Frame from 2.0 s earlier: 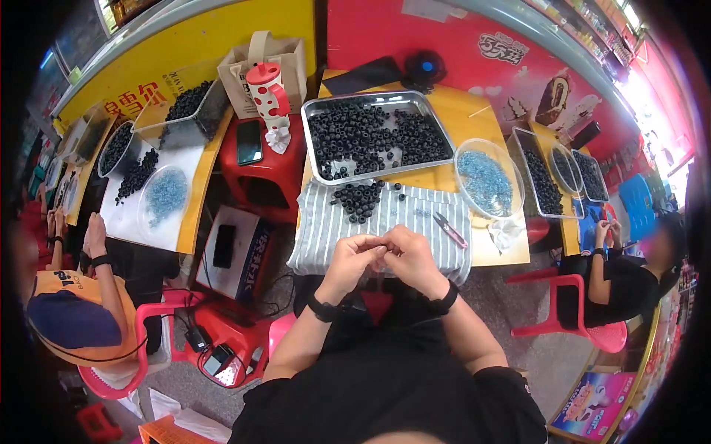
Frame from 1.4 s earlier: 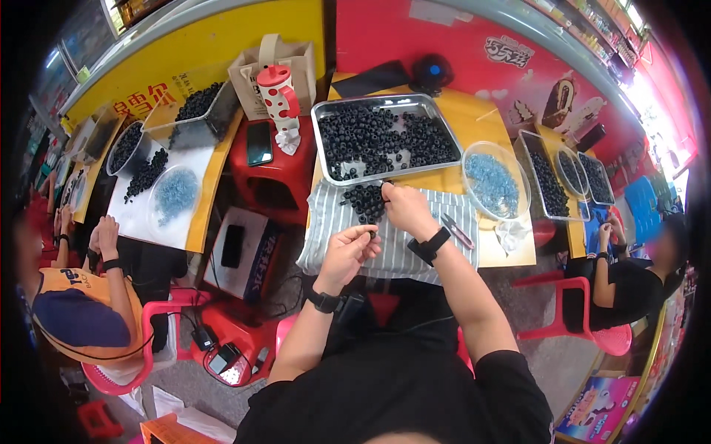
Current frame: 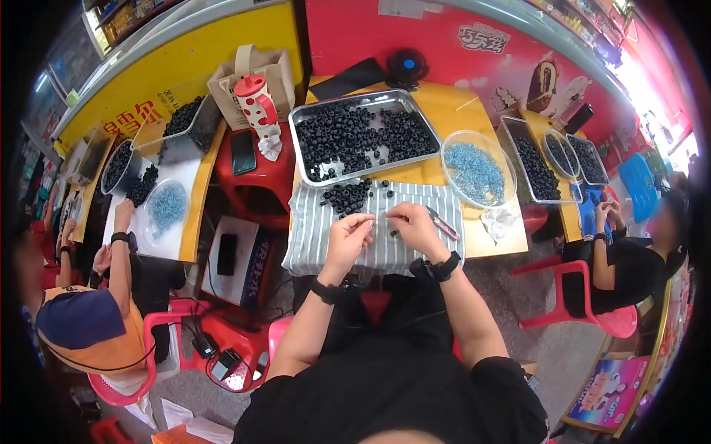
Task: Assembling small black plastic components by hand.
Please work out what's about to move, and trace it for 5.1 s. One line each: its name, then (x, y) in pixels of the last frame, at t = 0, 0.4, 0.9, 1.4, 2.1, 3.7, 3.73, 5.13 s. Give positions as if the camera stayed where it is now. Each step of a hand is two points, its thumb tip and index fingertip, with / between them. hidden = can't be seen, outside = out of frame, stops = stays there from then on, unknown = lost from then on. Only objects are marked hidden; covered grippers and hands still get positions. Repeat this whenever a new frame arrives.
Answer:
small black plastic ring: (371, 221) (377, 234) (379, 246) (362, 230) (369, 239) (368, 249) (371, 248) hidden
small black plastic cap: (393, 233) (393, 233) (393, 233) (393, 234) (373, 240) (370, 250) (373, 249) hidden
left hand: (370, 223)/(375, 217) (369, 235)/(376, 227) (374, 248)/(380, 241) (357, 231)/(363, 223) (363, 239)/(370, 230) (362, 248)/(371, 230) (362, 246)/(371, 229) (364, 239)/(369, 240)
right hand: (393, 220)/(389, 216) (389, 231)/(388, 229) (383, 250)/(385, 247) (401, 238)/(400, 234) (377, 244)/(380, 241) (369, 261)/(371, 251) (372, 261)/(374, 250) (377, 220)/(376, 214)

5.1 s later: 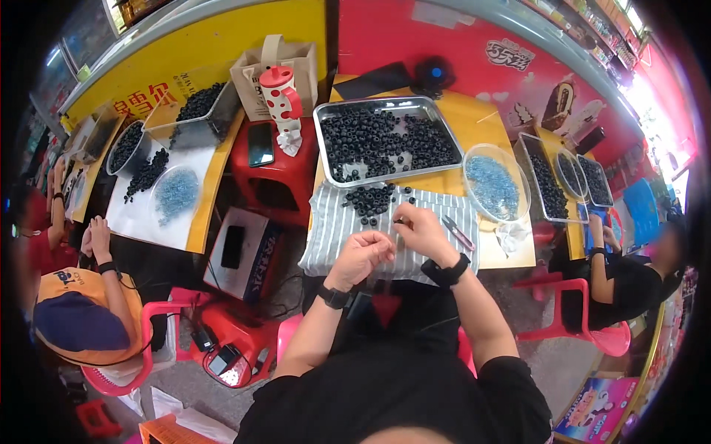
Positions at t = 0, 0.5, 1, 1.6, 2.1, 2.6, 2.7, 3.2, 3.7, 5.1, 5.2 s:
small black plastic ring: (400, 220) (384, 230) (382, 233) (386, 239) (389, 249) (392, 248) (392, 249) (394, 252) (383, 241) (388, 244) (391, 245)
left hand: (385, 242)/(389, 244) (377, 235)/(387, 228) (379, 236)/(386, 229) (383, 247)/(388, 242) (388, 253)/(391, 247) (389, 252)/(390, 246) (389, 253)/(390, 246) (388, 254)/(393, 249) (381, 240)/(386, 235) (383, 246)/(390, 238) (381, 247)/(389, 240)
right hand: (398, 225)/(397, 219) (390, 240)/(392, 234) (390, 237)/(391, 235) (390, 239)/(384, 235) (395, 248)/(390, 244) (402, 249)/(398, 243) (400, 250)/(396, 244) (402, 256)/(402, 254) (419, 240)/(421, 239) (390, 248)/(395, 247) (393, 248)/(399, 247)

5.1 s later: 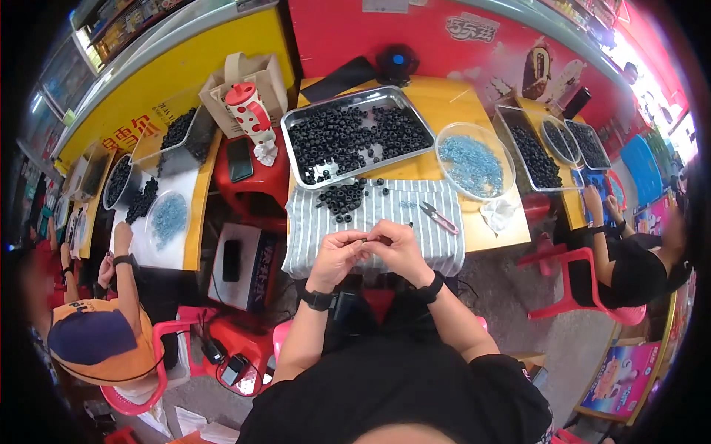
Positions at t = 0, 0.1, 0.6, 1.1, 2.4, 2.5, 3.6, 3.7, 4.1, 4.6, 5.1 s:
small black plastic ring: (364, 240) (368, 241) (377, 231) (379, 233) (376, 243) (378, 242) hidden hidden hidden hidden hidden
small black plastic cap: (411, 224) (411, 224) (409, 225) (383, 235) (380, 243) (383, 242) hidden hidden hidden hidden hidden
small black plastic ring: (386, 192) (386, 192) (386, 192) (386, 192) (386, 192) (386, 192) (386, 192) (384, 193) (369, 235) (358, 230) (357, 233)
small black plastic cap: hidden hidden hidden hidden hidden hidden hidden hidden hidden (368, 192) (389, 235)
left hand: (359, 242)/(366, 234) (357, 244)/(365, 236) (371, 230)/(380, 225) (372, 235)/(379, 226) (373, 242)/(380, 221) (373, 241)/(380, 221) (353, 230)/(362, 233) (358, 228)/(366, 229) (365, 236)/(370, 227) (357, 233)/(363, 223) (354, 235)/(358, 227)
right hand: (366, 244)/(371, 242) (369, 244)/(376, 242) (409, 228)/(413, 224) (388, 241)/(389, 238) (380, 248)/(376, 240) (380, 247)/(376, 239) (391, 198)/(393, 191) (388, 198)/(389, 192) (372, 237)/(370, 231) (373, 196)/(371, 192) (401, 229)/(402, 222)

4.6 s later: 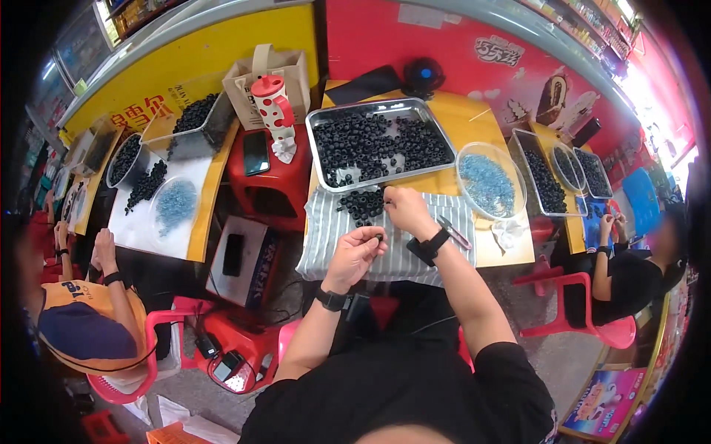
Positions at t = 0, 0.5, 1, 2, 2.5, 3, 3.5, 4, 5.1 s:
small black plastic ring: (379, 238) (378, 240) (379, 241) (416, 235) (420, 236) stops
small black plastic cap: (388, 201) (406, 245) (406, 245) hidden hidden hidden hidden hidden hidden
left hand: (375, 240)/(381, 231) (372, 242)/(377, 234) (372, 242)/(378, 235) (410, 240)/(414, 231) (408, 238)/(413, 231) (410, 238)/(413, 233) (409, 239)/(415, 228) (410, 238)/(411, 231) (414, 240)/(409, 239)
right hand: (391, 205)/(389, 201) (416, 241)/(418, 234) (437, 220)/(436, 216) (419, 235)/(419, 234) (421, 237)/(418, 234) (421, 239)/(419, 237) (421, 238)/(419, 235) (420, 238)/(419, 231) (423, 240)/(424, 236)

